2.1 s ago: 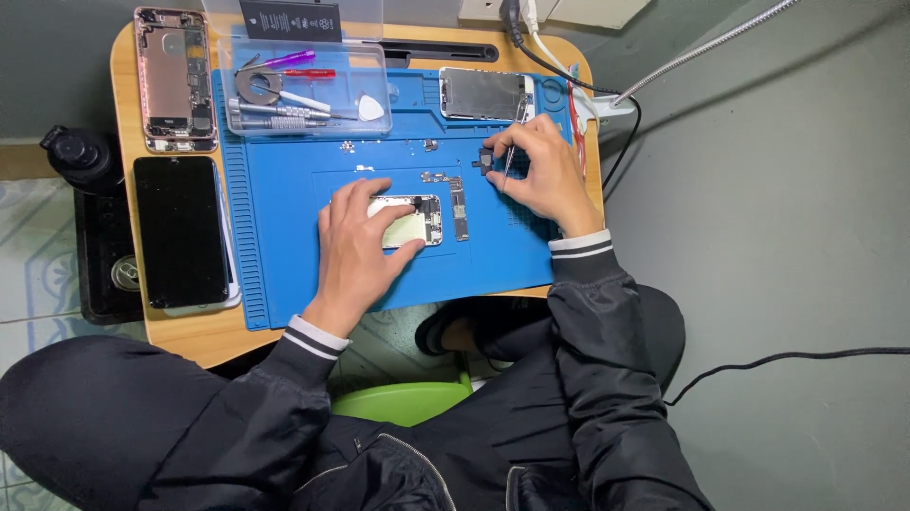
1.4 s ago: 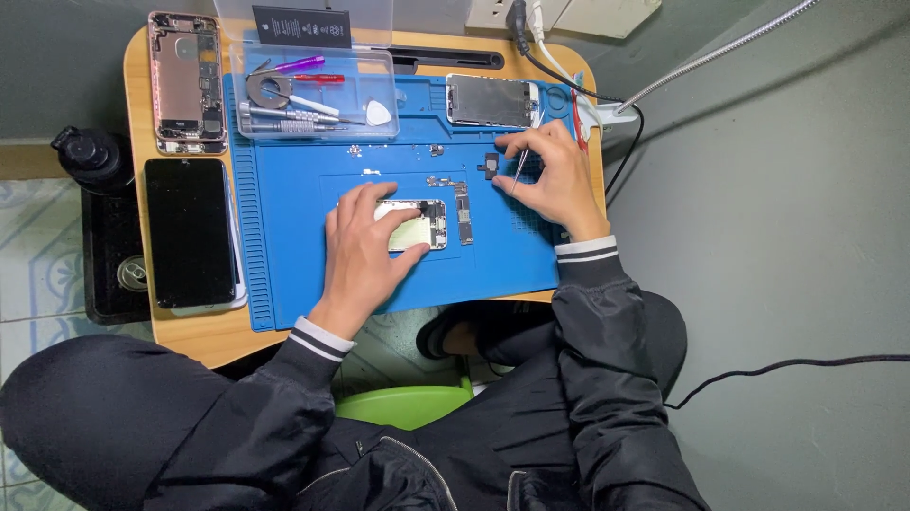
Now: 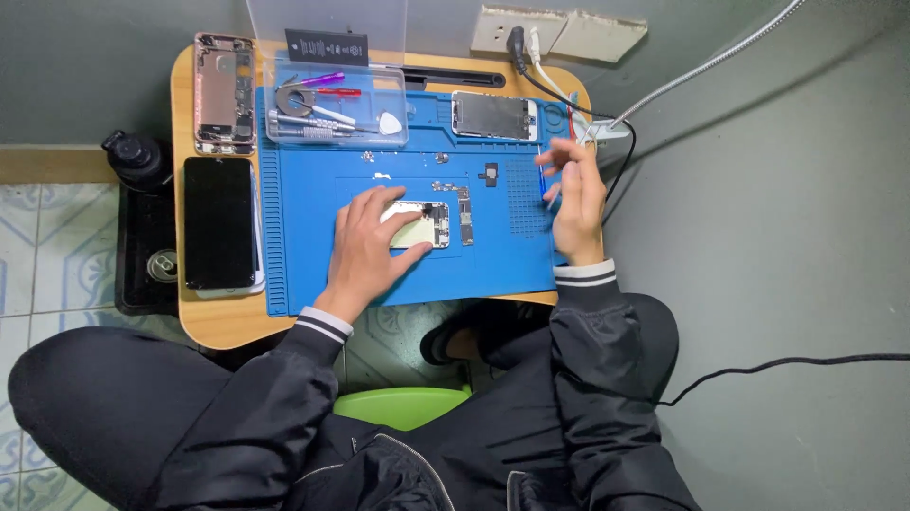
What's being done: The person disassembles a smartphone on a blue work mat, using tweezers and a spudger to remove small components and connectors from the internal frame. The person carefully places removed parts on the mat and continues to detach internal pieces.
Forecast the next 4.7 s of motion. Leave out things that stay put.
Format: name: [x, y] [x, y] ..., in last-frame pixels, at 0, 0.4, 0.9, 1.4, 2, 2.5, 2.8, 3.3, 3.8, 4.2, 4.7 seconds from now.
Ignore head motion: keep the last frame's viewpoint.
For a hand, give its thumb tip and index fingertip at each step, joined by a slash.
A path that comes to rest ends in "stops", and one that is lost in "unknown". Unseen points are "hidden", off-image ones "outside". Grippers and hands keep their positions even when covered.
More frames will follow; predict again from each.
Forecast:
metal tweezers: [557, 173] [539, 203] [533, 222] [526, 219] [530, 226] stops
left hand: [427, 245]/[417, 219] [428, 246]/[417, 220] [428, 245]/[415, 221] [428, 244]/[419, 223] [421, 224]/[416, 221] [423, 220]/[416, 220] stops
right hand: [574, 163]/[552, 143] [540, 213]/[537, 187] [529, 226]/[533, 219] [525, 228]/[530, 219] [513, 198]/[516, 198] [431, 222]/[431, 219] [431, 223]/[432, 221] [427, 230]/[436, 225] [433, 220]/[437, 220] stops

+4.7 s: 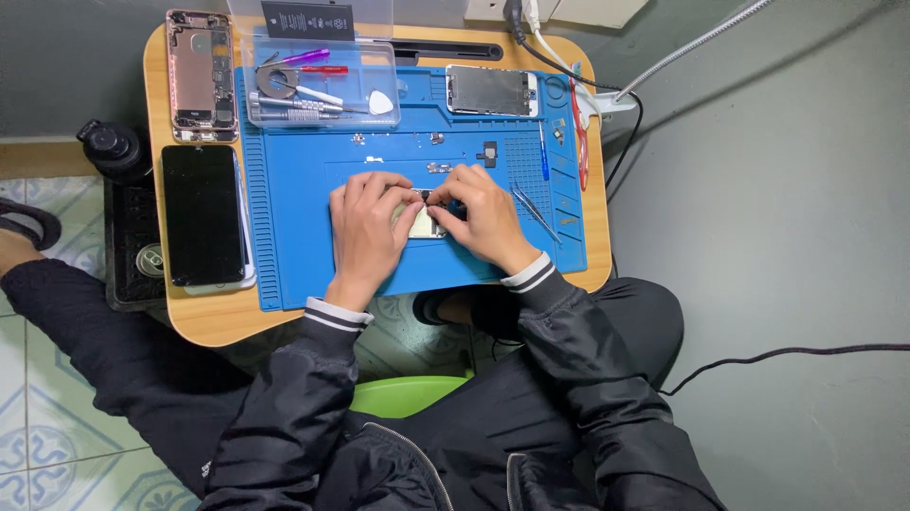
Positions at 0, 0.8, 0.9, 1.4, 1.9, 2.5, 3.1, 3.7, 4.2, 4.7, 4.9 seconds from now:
small blue screwdriver: [543, 156] [543, 156] [543, 156] [543, 156] [545, 142] [546, 147] [488, 183] [447, 197] [445, 199] [439, 196] [437, 200]
left hand: [421, 202]/[415, 204] [424, 208]/[414, 209] [425, 211]/[416, 209] [439, 237]/[425, 195] [429, 227]/[423, 209] stops
right hand: [431, 209]/[432, 204] [547, 139]/[554, 134] [582, 139]/[583, 135] [588, 134]/[585, 135] [544, 157]/[550, 159] [549, 159]/[557, 162] [474, 176]/[467, 179] [443, 194]/[442, 199] [440, 198]/[440, 201] [435, 200]/[430, 184] [436, 201]/[425, 190]

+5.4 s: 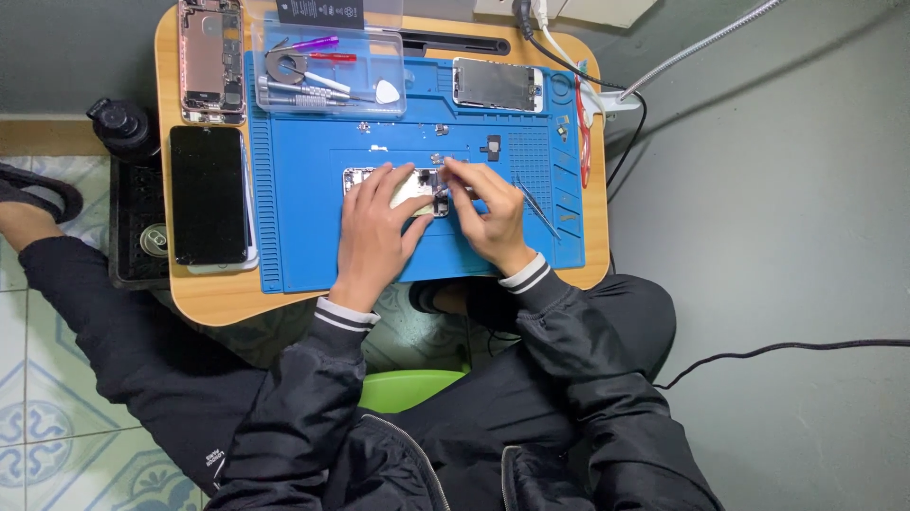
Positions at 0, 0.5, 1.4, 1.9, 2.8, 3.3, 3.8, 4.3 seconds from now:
small blue screwdriver: [446, 182] [447, 178] [450, 195] [490, 161] [485, 171] [491, 138] [499, 176] [510, 160]
left hand: [430, 214]/[428, 203] [429, 213]/[429, 201] [430, 213]/[426, 215] [430, 207]/[423, 195] [432, 210]/[424, 197] [420, 206]/[416, 202] [447, 248]/[444, 239] [429, 225]/[423, 176]
right hand: [451, 180]/[440, 159] [454, 175]/[443, 162] [437, 200]/[432, 184] [481, 166]/[504, 130] [471, 176]/[486, 152] [484, 143]/[498, 117] [493, 176]/[500, 149] [500, 165]/[515, 130]

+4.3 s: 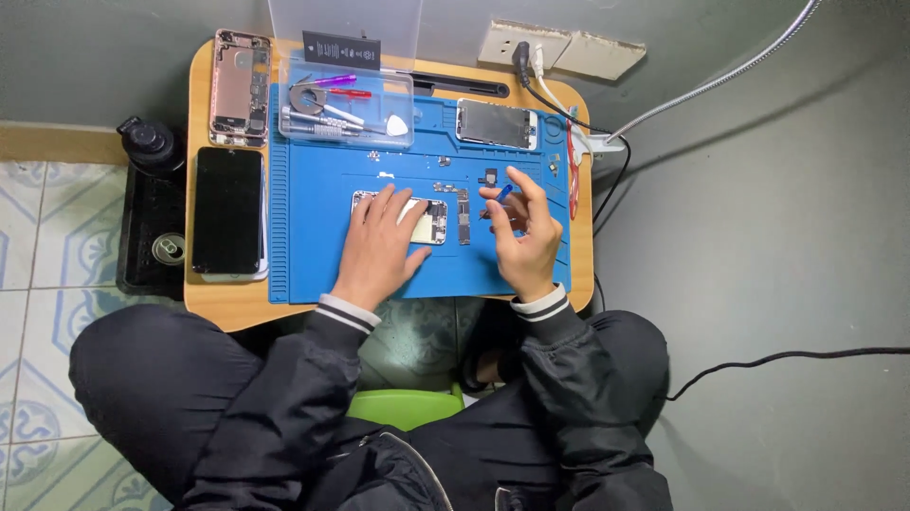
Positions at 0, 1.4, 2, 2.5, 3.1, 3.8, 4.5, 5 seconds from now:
small blue screwdriver: [502, 196] [454, 205] [445, 210] [467, 208] [499, 215] [479, 200] [453, 200] [452, 202]
left hand: [426, 249]/[423, 205] [424, 236]/[429, 224] [424, 237]/[428, 225] [423, 237]/[429, 225] [422, 237]/[428, 209] [423, 237]/[429, 218] stops
right hand: [494, 200]/[507, 171] [450, 206]/[456, 197] [441, 210]/[443, 203] [459, 200]/[455, 196] [491, 216]/[519, 197] [474, 203]/[477, 187] [452, 203]/[454, 187] [450, 206]/[453, 189]

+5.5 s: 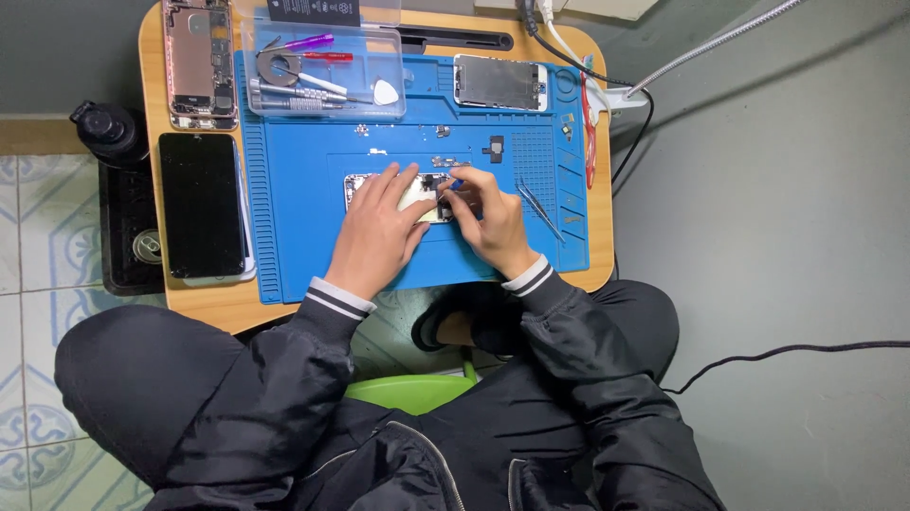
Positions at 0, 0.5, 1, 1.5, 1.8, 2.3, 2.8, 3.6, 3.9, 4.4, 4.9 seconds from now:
small blue screwdriver: [452, 186] [446, 188] [441, 191] [449, 185] [449, 186] [447, 184] [473, 179] [517, 162] [590, 145] [561, 156] [553, 149]
left hand: [425, 224]/[431, 207] [425, 222]/[430, 206] [426, 220]/[432, 208] [426, 221]/[433, 208] [426, 221]/[433, 208] [425, 223]/[431, 207] [427, 222]/[426, 198] [435, 209]/[436, 208] [433, 208]/[434, 206] [411, 202]/[413, 202] [402, 199]/[406, 199]
right hand: [449, 192]/[452, 172] [447, 190]/[437, 179] [443, 193]/[435, 177] [450, 186]/[442, 172] [449, 187]/[441, 175] [451, 190]/[445, 166] [472, 178]/[480, 148] [511, 155]/[520, 148] [576, 134]/[585, 135] [553, 158]/[558, 152] [535, 197]/[545, 192]

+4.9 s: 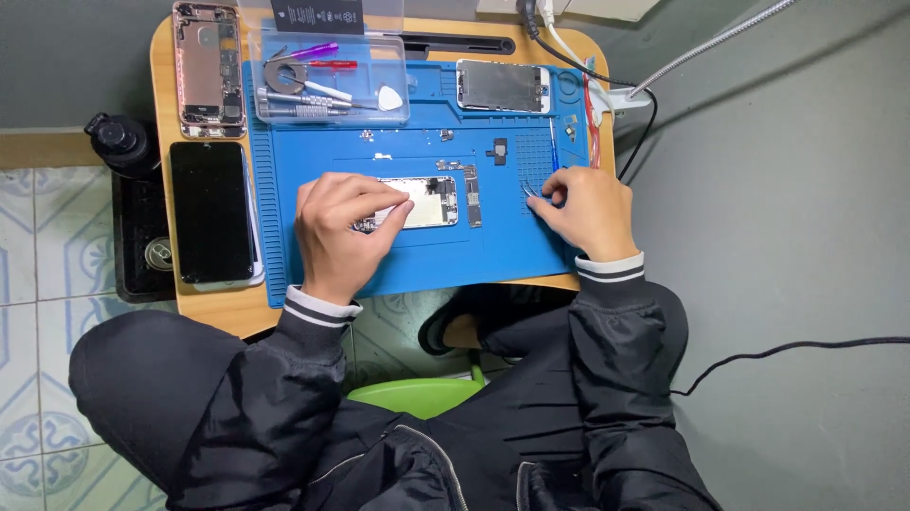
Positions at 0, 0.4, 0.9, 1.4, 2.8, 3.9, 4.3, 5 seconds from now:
metal tweezers: [535, 197] [534, 183] [550, 199] [554, 185] [520, 203] [497, 239] [503, 236] [491, 250]
left hand: [402, 201]/[407, 201] [408, 202]/[411, 199] [409, 201]/[411, 201] [411, 203]/[413, 204] [413, 207]/[413, 205] [428, 219]/[430, 219] stops
right hand: [536, 198]/[546, 193] [532, 184]/[532, 176] [528, 188]/[536, 173] [527, 193]/[527, 193] [499, 199]/[494, 198] [462, 226]/[462, 225] [464, 227]/[465, 222] [454, 235]/[451, 236]

